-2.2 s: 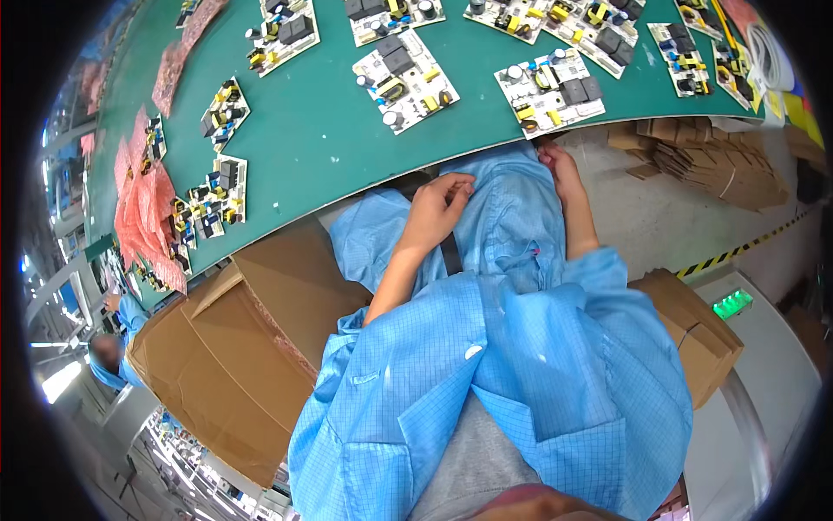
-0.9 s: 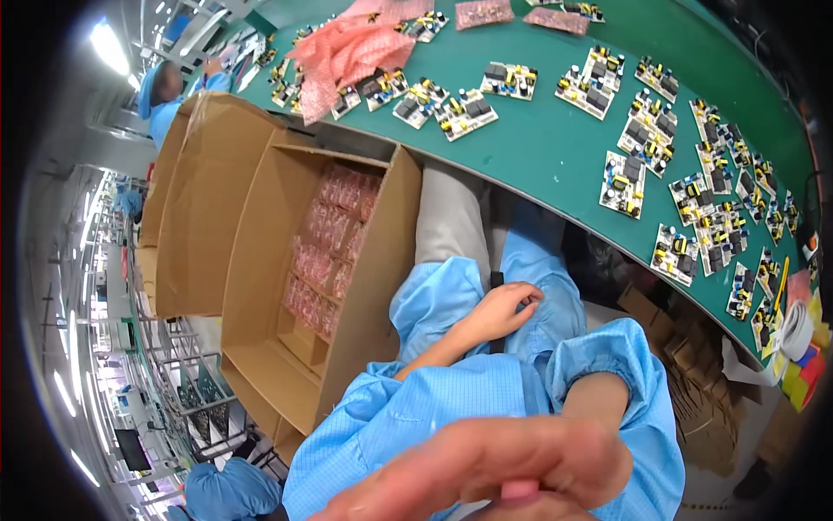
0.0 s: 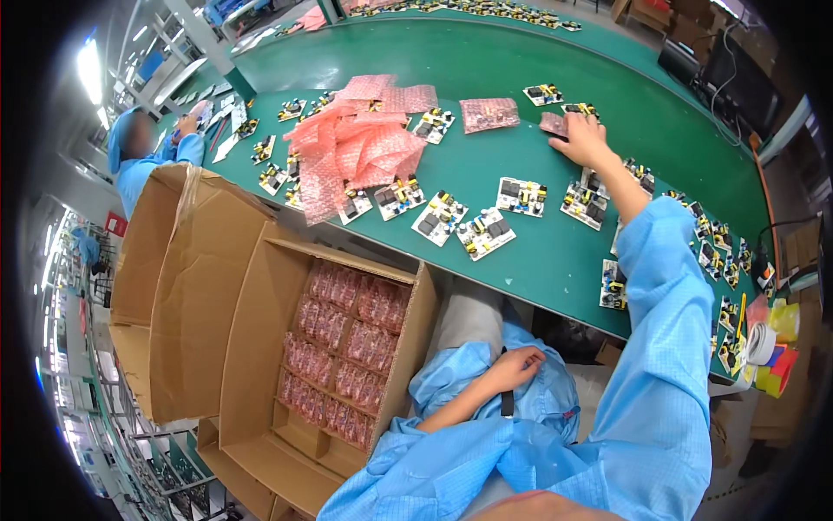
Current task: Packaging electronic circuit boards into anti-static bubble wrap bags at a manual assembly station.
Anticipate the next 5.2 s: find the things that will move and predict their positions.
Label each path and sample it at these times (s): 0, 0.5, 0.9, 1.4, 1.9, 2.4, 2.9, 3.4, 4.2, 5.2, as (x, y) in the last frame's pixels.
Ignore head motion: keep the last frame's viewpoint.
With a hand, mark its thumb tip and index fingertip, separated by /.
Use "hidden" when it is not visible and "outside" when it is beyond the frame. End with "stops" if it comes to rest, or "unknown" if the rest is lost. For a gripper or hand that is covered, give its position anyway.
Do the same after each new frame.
circuit board packed in pink bubble bag: (558, 126) (491, 138) (473, 156) stops
white circuit board with black and yellow components: (581, 111) (581, 111) (581, 111) (581, 111) (591, 124) (651, 163) (728, 223) (651, 230) (621, 239) (613, 244)
pink bubble wrap bag: hidden hidden hidden hidden hidden hidden (385, 147) (385, 151) (553, 245) (554, 254)
left hand: (539, 367)/(544, 359) (534, 360)/(538, 353) (535, 361)/(540, 354) (537, 361)/(540, 354) (528, 339)/(533, 335) (402, 182)/(390, 175) (394, 174)/(371, 162) (395, 174)/(384, 176) (542, 276)/(553, 259) (550, 262)/(553, 254)
right hand: (557, 138)/(570, 115) (498, 159)/(503, 140) (496, 116)/(510, 94) (583, 115)/(586, 90) (602, 139)/(612, 126) (645, 171)/(652, 133) (670, 196)/(683, 158) (625, 248)/(632, 207) (609, 254)/(608, 218) (618, 266)/(608, 227)

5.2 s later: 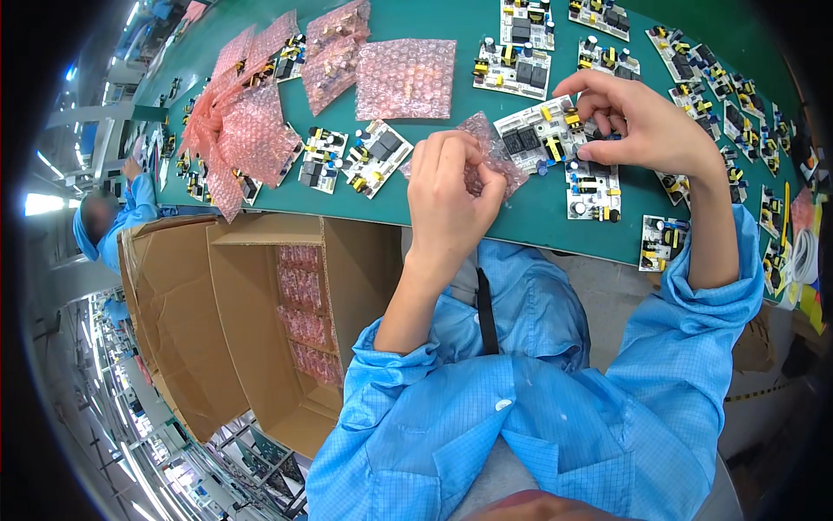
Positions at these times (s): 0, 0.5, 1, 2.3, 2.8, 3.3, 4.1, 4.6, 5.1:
white circuit board with black and yellow components: (541, 134) (543, 119) (550, 133) (545, 92) (539, 90) (535, 86) (547, 27) (549, 47) (495, 80)
pink bubble wrap bag: (475, 159) (473, 160) (472, 161) (486, 135) (493, 109) (507, 90) (529, 26) (501, 65) (459, 89)
left hand: (480, 168)/(475, 159) (481, 174)/(476, 167) (485, 172)/(480, 167) (488, 146)/(482, 140) (512, 136)/(505, 130) (527, 108)/(518, 101) (501, 20)/outside (452, 78)/(471, 46) (414, 81)/(415, 44)
right hand: (588, 154)/(557, 96) (581, 140)/(565, 96) (599, 156)/(561, 103) (590, 112)/(573, 74) (587, 116)/(568, 78) (575, 112)/(559, 71) (591, 66)/(577, 19) (613, 83)/(573, 23) (593, 94)/(550, 41)

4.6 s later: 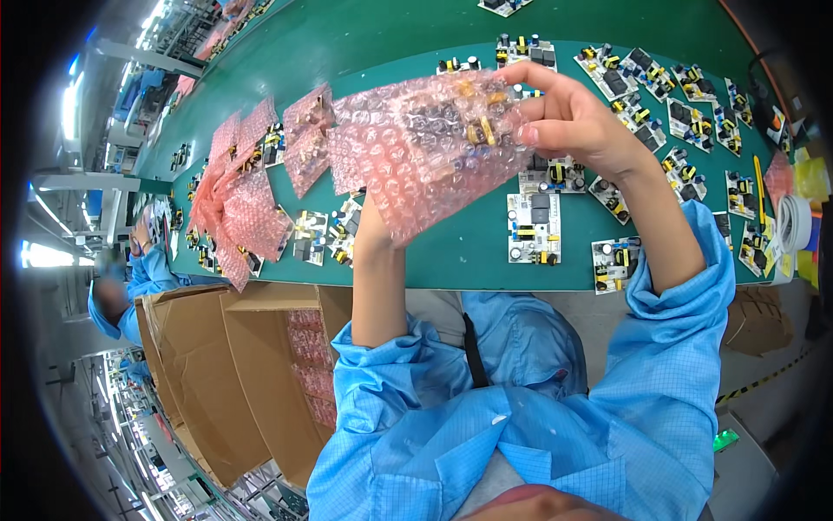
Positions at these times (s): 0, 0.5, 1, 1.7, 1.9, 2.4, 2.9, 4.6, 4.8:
white circuit board with black and yellow components: (462, 120) (425, 158) (436, 150) (470, 83) (473, 67) (474, 54) (467, 74) (469, 116) (459, 113)
pink bubble wrap bag: (429, 143) (401, 170) (418, 155) (455, 79) (458, 62) (455, 53) (448, 70) (465, 116) (455, 113)
left hand: (394, 162)/(411, 125) (369, 166)/(370, 128) (441, 158)/(427, 115) (448, 144)/(418, 68) (486, 106)/(458, 68) (386, 102)/(398, 98) (419, 124)/(413, 74) (437, 105)/(441, 83) (424, 106)/(426, 89)
right hand: (520, 137)/(485, 85) (502, 154)/(468, 110) (501, 167)/(465, 117) (521, 114)/(484, 63) (516, 106)/(502, 48) (517, 88)/(510, 44) (519, 109)/(501, 52) (505, 130)/(482, 92) (504, 102)/(488, 94)

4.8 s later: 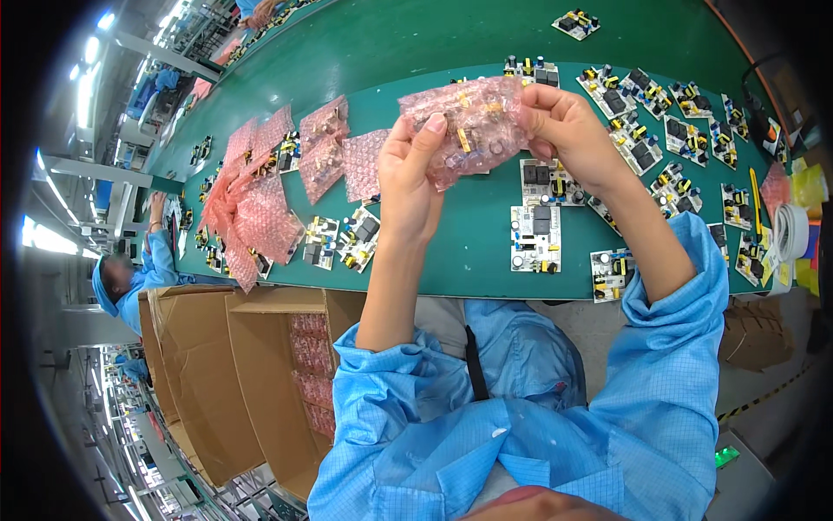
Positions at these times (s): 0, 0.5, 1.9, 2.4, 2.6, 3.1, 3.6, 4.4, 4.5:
white circuit board with black and yellow components: (469, 128) (393, 104) (379, 96) stops
white circuit board with black and yellow components: (577, 23) (577, 23) (620, 26) (551, 59) (482, 188) (470, 220) (470, 236) (478, 211) (475, 211)
pink bubble wrap bag: (465, 128) (392, 104) (380, 96) stops
pink bubble wrap bag: (366, 165) (366, 165) (431, 230) (428, 239) (429, 265) (357, 319) (354, 279) (382, 283) (389, 277)
left hand: (436, 119)/(438, 104) (370, 100)/(361, 96) (491, 269)/(474, 259) (493, 272)/(477, 251) (486, 299)/(476, 264) (400, 301)/(390, 295) (407, 268)/(384, 251) (457, 261)/(438, 249) (443, 246)/(433, 237)
right hand: (510, 118)/(495, 111) (518, 104)/(508, 105) (605, 25)/(633, 8) (551, 81)/(552, 31) (512, 208)/(483, 138) (486, 227)/(475, 169) (497, 256)/(478, 181) (506, 228)/(497, 160) (501, 229)/(495, 160)

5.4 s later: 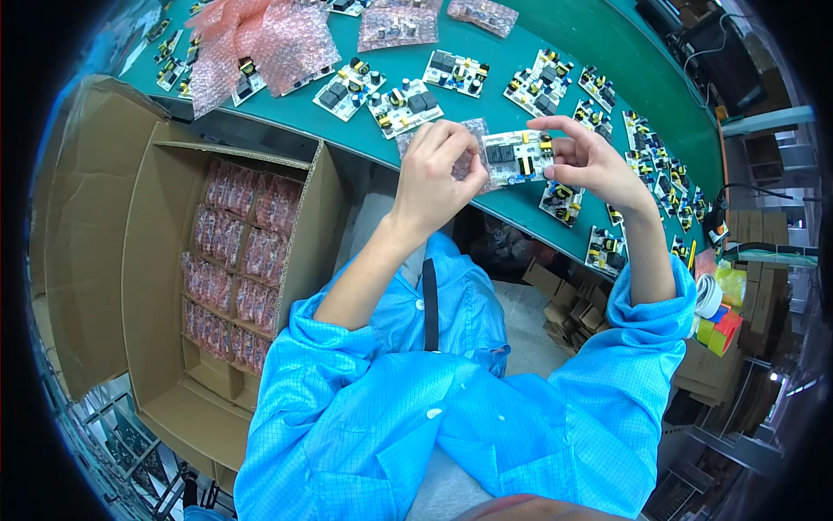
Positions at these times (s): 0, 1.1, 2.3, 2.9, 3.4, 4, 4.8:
white circuit board with black and yellow components: (518, 156) (513, 140) (496, 150) (500, 133) (500, 135) (500, 33) (469, 33)
pink bubble wrap bag: (449, 155) (482, 133) (473, 144) (491, 130) (495, 132) (500, 32) (470, 33)
left hand: (474, 159)/(471, 154) (500, 147)/(503, 136) (487, 146)/(495, 139) (502, 163)/(512, 155) (501, 165)/(520, 143) (442, 224)/(448, 213) (294, 75)/(282, 66)
right hand: (549, 173)/(531, 126) (537, 159)/(551, 128) (518, 174)/(536, 126) (514, 163)/(523, 124) (509, 164)/(512, 130) (522, 37)/(522, 40) (451, 93)/(452, 57)

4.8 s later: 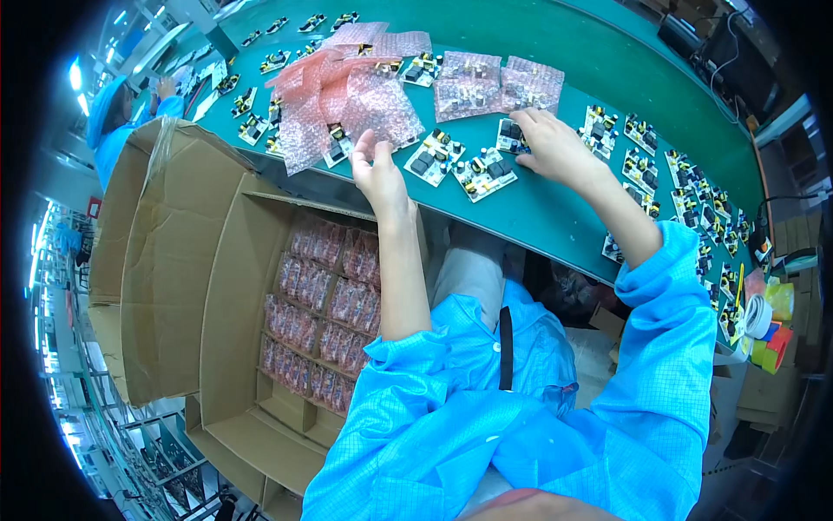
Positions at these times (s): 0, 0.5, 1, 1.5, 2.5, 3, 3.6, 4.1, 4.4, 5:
white circuit board with black and yellow components: (521, 138) (545, 166) (598, 204) (598, 199) (599, 163) (595, 180) (589, 173) (601, 183) (604, 183) (602, 176)
pink bubble wrap bag: (381, 113) (374, 116) (499, 183) (533, 203) (541, 211) (535, 212) (538, 206) (549, 200) (566, 243) (556, 205)
left hand: (383, 140)/(369, 131) (377, 144)/(359, 140) (529, 206)/(544, 191) (550, 241)/(550, 208) (515, 258)/(536, 237) (493, 210)/(477, 187) (544, 243)/(543, 216) (531, 232)/(537, 225) (512, 200)/(509, 200) (543, 224)/(544, 211)
right hand: (519, 156)/(517, 123) (541, 184)/(527, 141) (589, 224)/(579, 178) (607, 232)/(590, 180) (597, 180)/(596, 155) (587, 189)/(572, 159) (583, 195)/(579, 171) (585, 173)/(590, 176) (592, 189)/(591, 164) (596, 185)/(593, 168)

